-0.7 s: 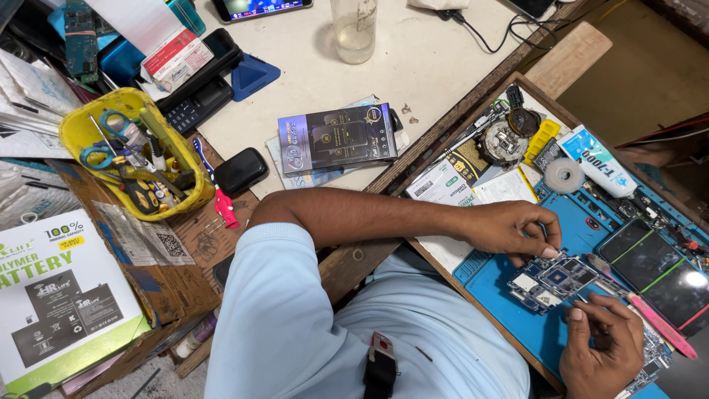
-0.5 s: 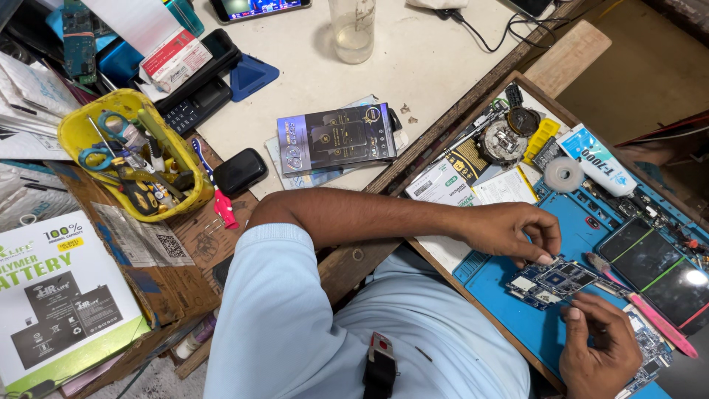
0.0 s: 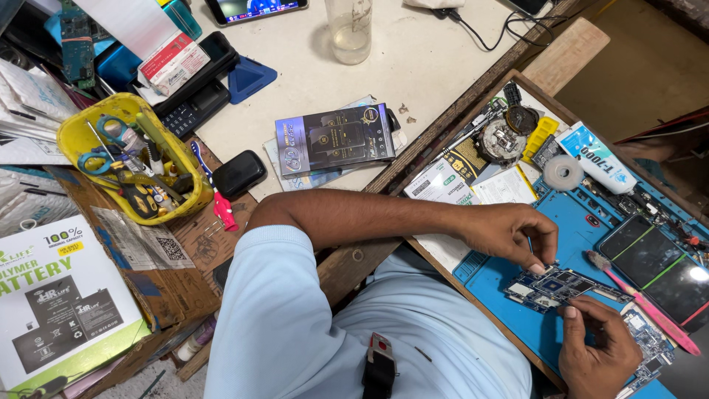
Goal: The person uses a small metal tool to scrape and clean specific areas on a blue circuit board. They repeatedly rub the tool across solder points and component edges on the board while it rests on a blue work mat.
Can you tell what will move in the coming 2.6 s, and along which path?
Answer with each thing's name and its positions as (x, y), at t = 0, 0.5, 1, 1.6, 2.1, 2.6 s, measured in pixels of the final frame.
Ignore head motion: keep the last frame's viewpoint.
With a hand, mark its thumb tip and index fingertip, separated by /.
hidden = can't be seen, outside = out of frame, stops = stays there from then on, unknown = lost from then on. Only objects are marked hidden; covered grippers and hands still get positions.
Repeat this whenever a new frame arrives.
blue circuit board: (549, 287) (553, 285) (555, 284) (561, 289) (556, 290) (563, 292)
right hand: (573, 306)/(574, 307) (573, 305)/(574, 307) (572, 306)/(575, 306) (578, 309)/(582, 309) (574, 311)/(580, 310) (584, 313)/(587, 312)

